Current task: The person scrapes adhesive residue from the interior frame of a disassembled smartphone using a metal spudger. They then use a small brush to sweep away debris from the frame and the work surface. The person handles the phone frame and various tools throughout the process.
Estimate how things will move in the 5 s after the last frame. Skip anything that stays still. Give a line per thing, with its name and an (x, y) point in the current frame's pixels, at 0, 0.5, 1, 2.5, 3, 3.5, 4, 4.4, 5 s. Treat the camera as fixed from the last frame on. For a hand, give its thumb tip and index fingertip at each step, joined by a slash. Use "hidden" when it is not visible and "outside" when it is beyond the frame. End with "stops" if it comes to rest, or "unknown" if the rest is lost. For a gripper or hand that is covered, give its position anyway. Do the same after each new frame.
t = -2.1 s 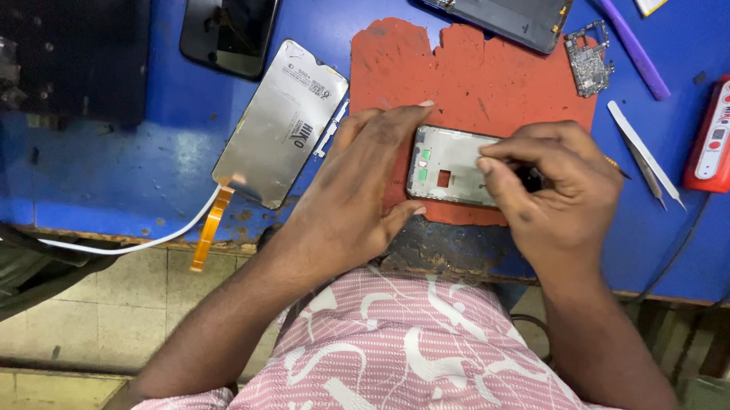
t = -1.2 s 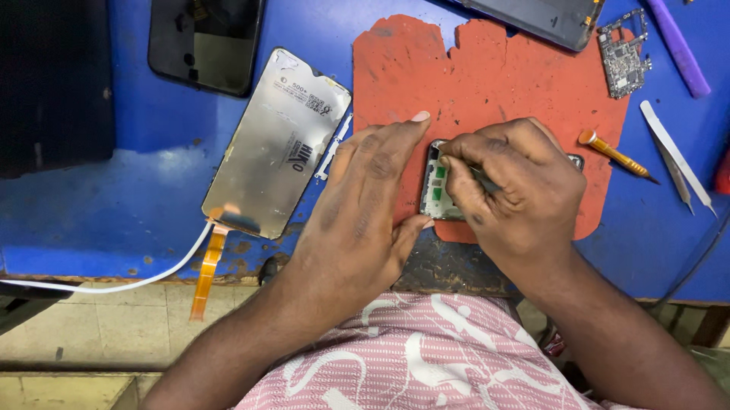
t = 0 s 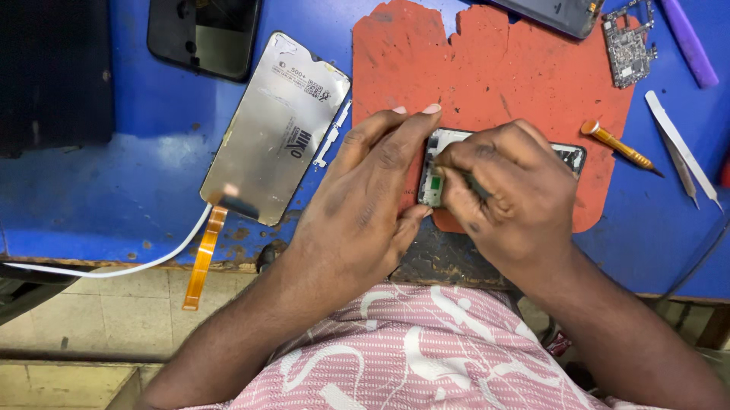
smartphone midframe: (500, 174) (497, 175) (496, 175) (497, 176) (494, 175) (496, 176) (497, 177) (494, 180) (496, 160)
small metal scraper blade: (435, 171) (431, 187) (433, 174) (430, 194) (423, 199) (422, 201) (425, 205) (507, 191) (557, 150)
left hand: (422, 215)/(431, 114) (420, 213)/(432, 119) (421, 215)/(430, 116) (420, 214)/(434, 114) (419, 212)/(428, 110) (421, 214)/(432, 109) (422, 213)/(434, 112) (430, 224)/(434, 113) (470, 252)/(429, 186)
right hand: (447, 173)/(452, 159) (440, 183)/(446, 170) (446, 182)/(451, 168) (439, 193)/(445, 181) (434, 202)/(437, 191) (436, 201)/(437, 193) (437, 206)/(438, 197) (514, 178)/(522, 175) (572, 159)/(580, 145)

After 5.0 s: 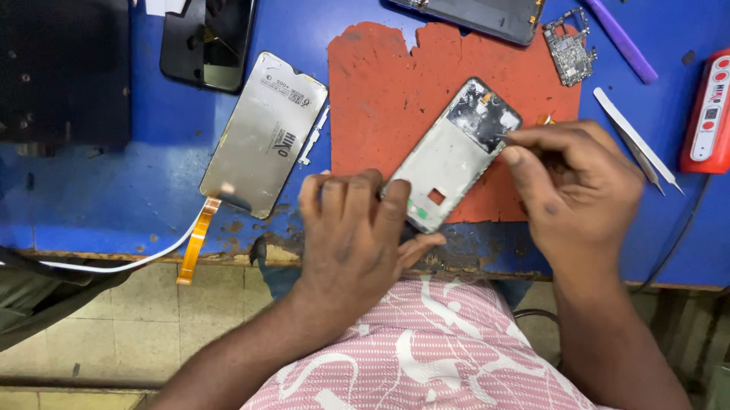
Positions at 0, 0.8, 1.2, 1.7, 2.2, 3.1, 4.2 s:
smartphone midframe: (452, 155) (465, 168) (463, 166) stops
small metal scraper blade: (503, 143) (456, 102) (455, 104) (453, 108) (451, 121) (440, 162) (438, 165)
left hand: (440, 239)/(396, 181) (433, 250)/(435, 178) (432, 248)/(435, 178) (430, 247)/(434, 178) (432, 248)/(434, 177) (432, 246)/(435, 176) (435, 243)/(424, 157)
right hand: (516, 150)/(521, 137) (466, 110)/(469, 104) (465, 112)/(468, 106) (467, 117)/(467, 112) (461, 126)/(465, 121) (455, 153)/(457, 142) (451, 168)/(453, 159)

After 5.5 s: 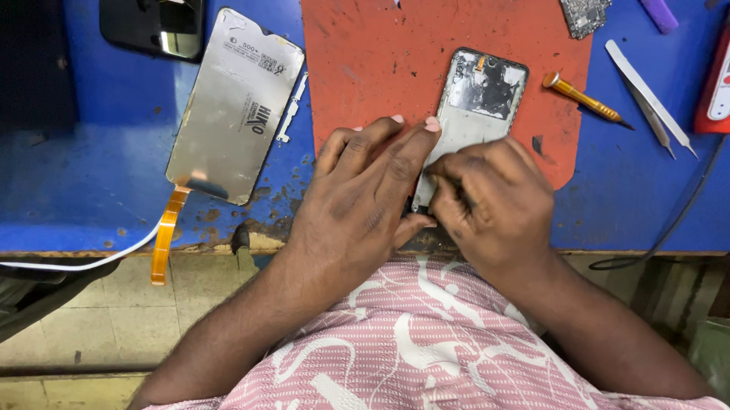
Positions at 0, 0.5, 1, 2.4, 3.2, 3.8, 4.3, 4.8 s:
smartphone midframe: (470, 137) (472, 135) (473, 134) (467, 141) (420, 108) (386, 136) (437, 137) (397, 143)
small metal scraper blade: (428, 175) (426, 186) (420, 200) (479, 174) (528, 170) (553, 160) (466, 86) (453, 79)
left hand: (424, 225)/(427, 126) (420, 221)/(424, 132) (418, 223)/(422, 134) (451, 258)/(432, 143) (404, 185)/(371, 113) (363, 17)/outside (455, 62)/(444, 22) (434, 87)/(443, 43)
right hand: (441, 181)/(444, 170) (436, 190)/(441, 180) (432, 200)/(437, 192) (501, 181)/(499, 169) (546, 174)/(548, 173) (569, 160)/(569, 158) (476, 85)/(481, 72) (471, 81)/(472, 65)

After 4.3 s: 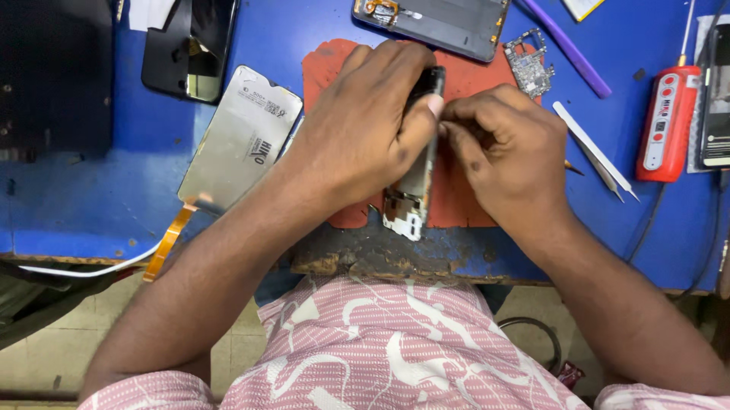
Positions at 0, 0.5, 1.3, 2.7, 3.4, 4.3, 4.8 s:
smartphone midframe: (417, 159) (385, 162) (387, 171) (388, 165) (387, 164) (382, 158) (380, 157)
small metal scraper blade: (441, 122) (432, 116) (420, 115) hidden hidden (392, 181) (390, 177)
left hand: (430, 102)/(422, 73) (414, 120)/(421, 88) (404, 115)/(412, 83) (400, 114)/(411, 82) (396, 112)/(408, 81) (393, 107)/(401, 85) (388, 106)/(393, 82)
right hand: (450, 121)/(452, 111) (446, 119)/(445, 106) (425, 118)/(430, 113) (422, 146)/(420, 133) (415, 160)/(417, 150) (403, 185)/(403, 176) (404, 180)/(404, 174)

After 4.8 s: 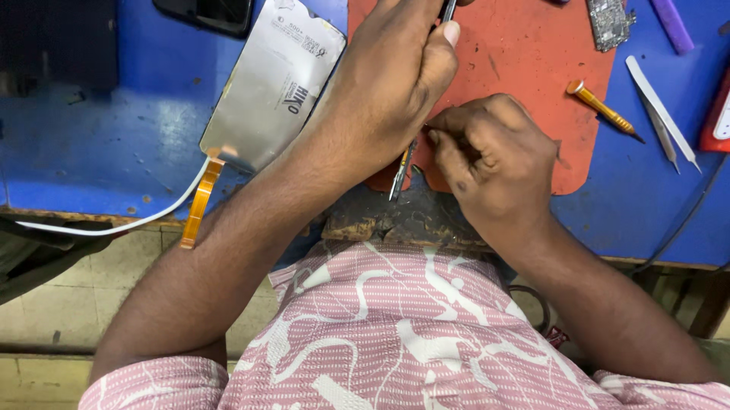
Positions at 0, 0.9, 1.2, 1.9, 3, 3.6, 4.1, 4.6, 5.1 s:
small metal scraper blade: (427, 129) (429, 127) (423, 138) (420, 143) hidden (412, 165) (406, 183) stops
left hand: (441, 36)/(449, 5) (441, 33)/outside (444, 33)/outside (441, 37)/(462, 1) (444, 38)/outside (441, 35)/(445, 13) (445, 25)/(438, 22) (441, 31)/(432, 39) (450, 23)/(435, 29)
right hand: (441, 134)/(444, 126) (443, 132)/(446, 124) (437, 142)/(437, 126) (435, 146)/(434, 130) (467, 50)/(471, 46) (426, 174)/(428, 162) (419, 191)/(416, 177) (421, 193)/(417, 178) (429, 187)/(422, 186)

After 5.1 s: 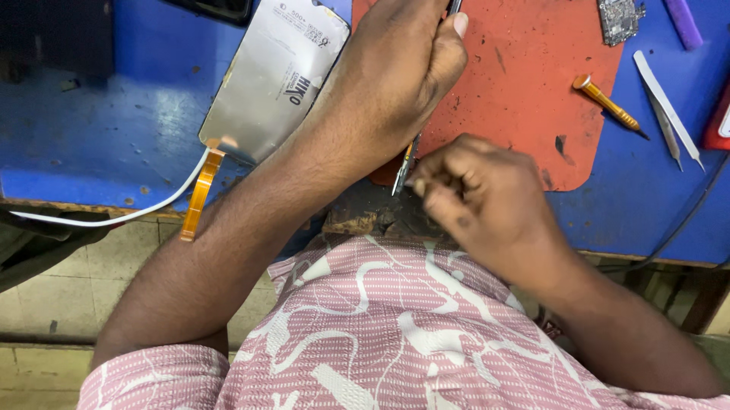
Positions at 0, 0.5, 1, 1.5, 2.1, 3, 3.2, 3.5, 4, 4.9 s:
smartphone midframe: (427, 96) (418, 92) (480, 68) (464, 68) (479, 69) (492, 107) (479, 112) (476, 113) (456, 100) (483, 92)
small metal scraper blade: (409, 184) (413, 222) (510, 119) (471, 109) (471, 120) hidden hidden hidden (463, 134) hidden
left hand: (460, 22)/(445, 27) (451, 3)/(433, 29) (484, 78)/outside outside/(463, 22) (492, 19)/outside (483, 205)/(506, 145) (486, 207)/(500, 157) (486, 209)/(494, 157) (459, 201)/(462, 133) (479, 199)/(498, 125)
right hand: (434, 189)/(427, 188) (426, 223)/(412, 217) (519, 126)/(521, 126) (488, 116)/(493, 104) (481, 125)/(485, 110) (479, 122)/(489, 107) (469, 137)/(480, 127) (475, 133)/(484, 122) (474, 143)/(480, 129) (470, 145)/(486, 125)

